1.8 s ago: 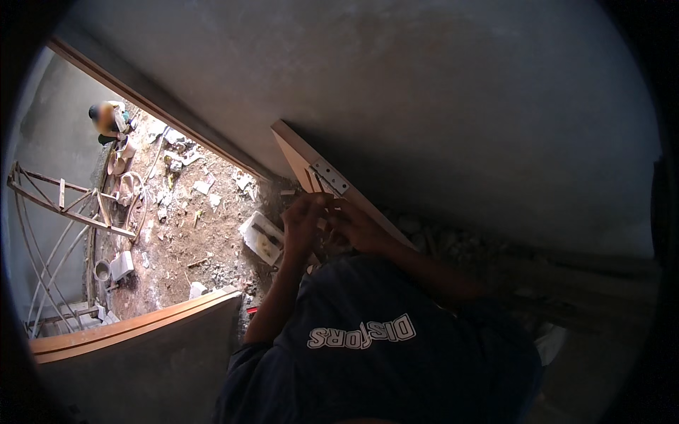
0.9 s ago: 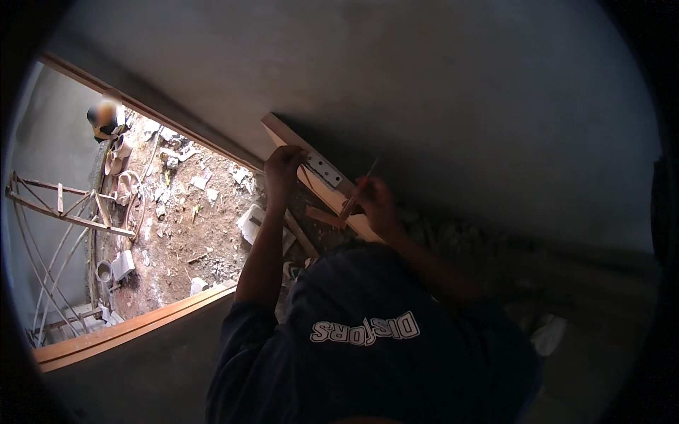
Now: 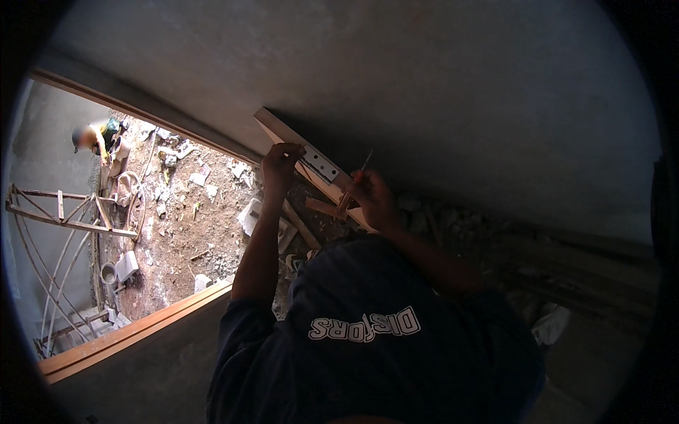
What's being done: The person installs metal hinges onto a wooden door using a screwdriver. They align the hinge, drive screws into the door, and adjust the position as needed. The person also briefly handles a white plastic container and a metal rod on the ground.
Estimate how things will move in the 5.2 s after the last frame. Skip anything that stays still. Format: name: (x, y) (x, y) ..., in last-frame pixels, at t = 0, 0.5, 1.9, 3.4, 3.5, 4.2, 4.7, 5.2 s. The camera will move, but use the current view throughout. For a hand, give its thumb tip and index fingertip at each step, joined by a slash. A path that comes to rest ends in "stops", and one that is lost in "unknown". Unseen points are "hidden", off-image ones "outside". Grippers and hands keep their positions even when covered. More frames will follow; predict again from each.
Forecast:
red-handled screwdriver: (355, 182) (356, 181) (349, 118) (319, 127) (307, 133) (308, 132) (342, 140) (336, 138)
left hand: (301, 151)/(297, 148) (302, 149)/(297, 145) (308, 155)/(288, 138) (304, 156)/(303, 153) (305, 155)/(303, 152) (309, 156)/(307, 154) (314, 154)/(308, 149) (315, 151)/(312, 147)
right hand: (352, 184)/(354, 179) (350, 185)/(354, 180) (325, 128)/(332, 116) (304, 137)/(305, 131) (303, 139)/(303, 133) (306, 140)/(307, 133) (344, 150)/(333, 133) (342, 144)/(332, 138)

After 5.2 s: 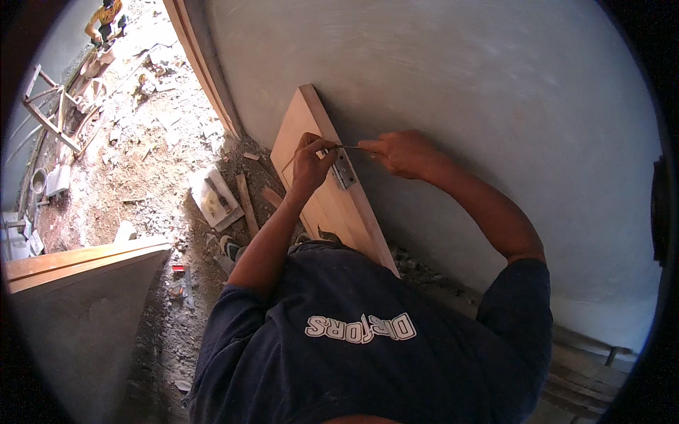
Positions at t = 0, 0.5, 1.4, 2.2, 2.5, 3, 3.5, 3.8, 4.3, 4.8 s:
red-handled screwdriver: (370, 149) (361, 137) (365, 137) (370, 139) (368, 139) (369, 138) (366, 135) (367, 135) (371, 137) (373, 134)
left hand: (336, 150)/(333, 145) (336, 153)/(334, 146) (343, 159)/(336, 141) (345, 158)/(342, 148) (344, 156)/(342, 148) (344, 156)/(342, 148) (343, 156)/(338, 140) (359, 166)/(334, 133) (390, 143)/(374, 111) (390, 134)/(378, 107)
right hand: (375, 158)/(364, 147) (373, 136)/(364, 132) (377, 140)/(375, 133) (384, 147)/(385, 137) (375, 142)/(378, 134) (376, 137)/(382, 136) (375, 141)/(383, 135) (382, 140)/(370, 136) (384, 135)/(379, 126) (385, 137)/(394, 135)

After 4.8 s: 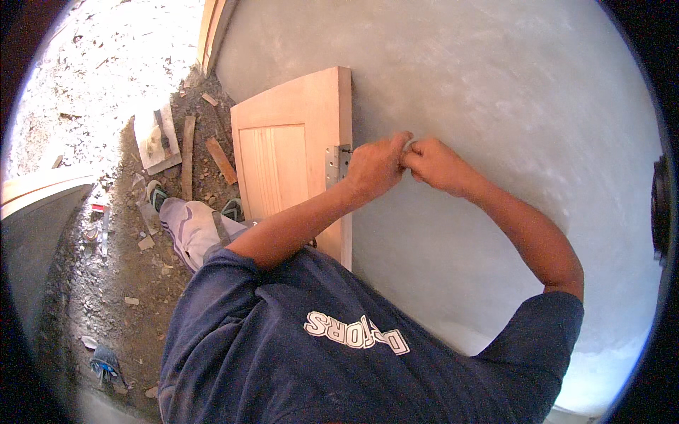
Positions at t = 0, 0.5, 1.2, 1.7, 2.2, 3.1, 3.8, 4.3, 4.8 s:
left hand: (402, 162)/(406, 134) (415, 157)/(414, 120) (413, 166)/(416, 128) (407, 164)/(402, 143) (403, 180)/(411, 165) (403, 173)/(406, 138) (405, 164)/(406, 133) (400, 174)/(410, 161) (408, 173)/(410, 138)

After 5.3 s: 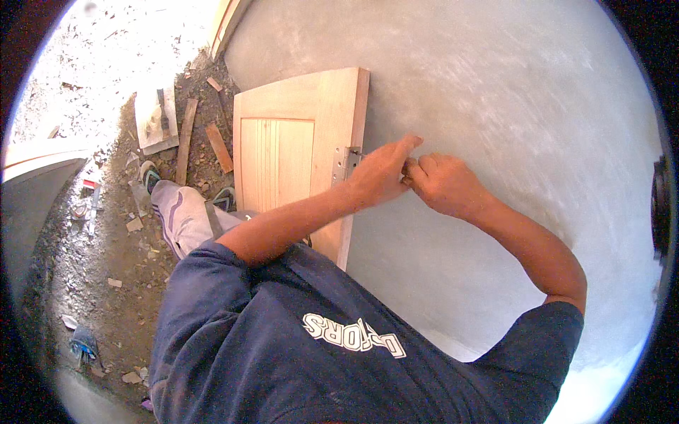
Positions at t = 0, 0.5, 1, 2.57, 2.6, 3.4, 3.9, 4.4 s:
left hand: (411, 182)/(418, 144) (408, 176)/(424, 152) (411, 180)/(422, 150) (400, 186)/(410, 169) (398, 186)/(410, 172) (403, 173)/(414, 162) (415, 176)/(422, 150) (412, 181)/(419, 142)
right hand: (414, 180)/(420, 172) (412, 164)/(414, 167) (410, 173)/(412, 174) (404, 173)/(414, 178) (403, 170)/(416, 177) (403, 173)/(407, 175) (412, 184)/(417, 176) (408, 175)/(418, 169)

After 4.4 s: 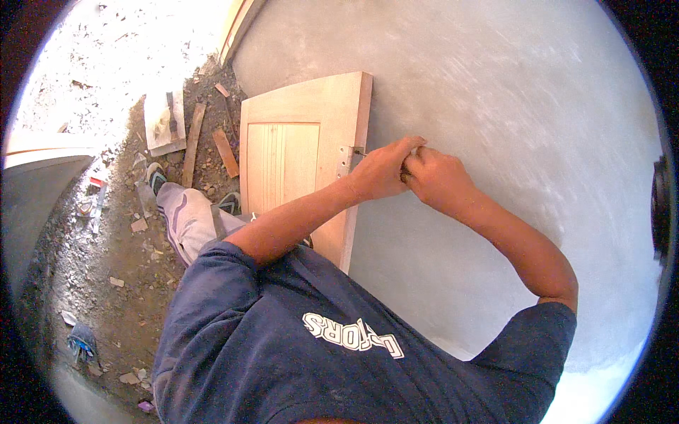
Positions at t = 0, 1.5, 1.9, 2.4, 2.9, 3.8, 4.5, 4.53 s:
left hand: (412, 180)/(418, 142) (402, 177)/(424, 150) (408, 174)/(415, 139) (409, 182)/(416, 136) (406, 182)/(416, 155) (400, 180)/(417, 154) (400, 177)/(402, 155) (400, 176)/(403, 154)
right hand: (408, 173)/(417, 167) (400, 163)/(396, 160) (409, 175)/(412, 171) (403, 167)/(402, 163) (398, 171)/(399, 169) (396, 171)/(394, 171) (398, 172)/(402, 168) (396, 171)/(400, 167)

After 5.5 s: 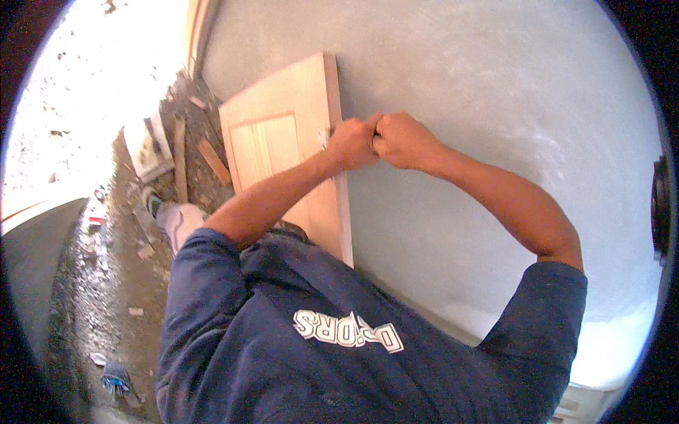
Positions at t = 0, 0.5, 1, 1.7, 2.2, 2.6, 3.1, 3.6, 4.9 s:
red-handled screwdriver: (367, 134) (369, 143) (375, 174) (365, 152) (366, 157) (368, 152) (376, 137) (373, 133) (373, 141)
left hand: (380, 149)/(382, 127) (332, 134)/(326, 109) (324, 132)/(319, 108) (324, 134)/(316, 118) (357, 182)/(366, 151) (356, 176)/(365, 145) (371, 180)/(374, 147) (373, 180)/(378, 148) (381, 156)/(388, 134)
right hand: (379, 142)/(377, 139) (378, 152)/(368, 147) (375, 179)/(367, 167) (363, 160)/(355, 149) (371, 169)/(365, 159) (375, 162)/(373, 153) (387, 143)/(381, 135) (392, 140)/(377, 128) (381, 142)/(384, 140)

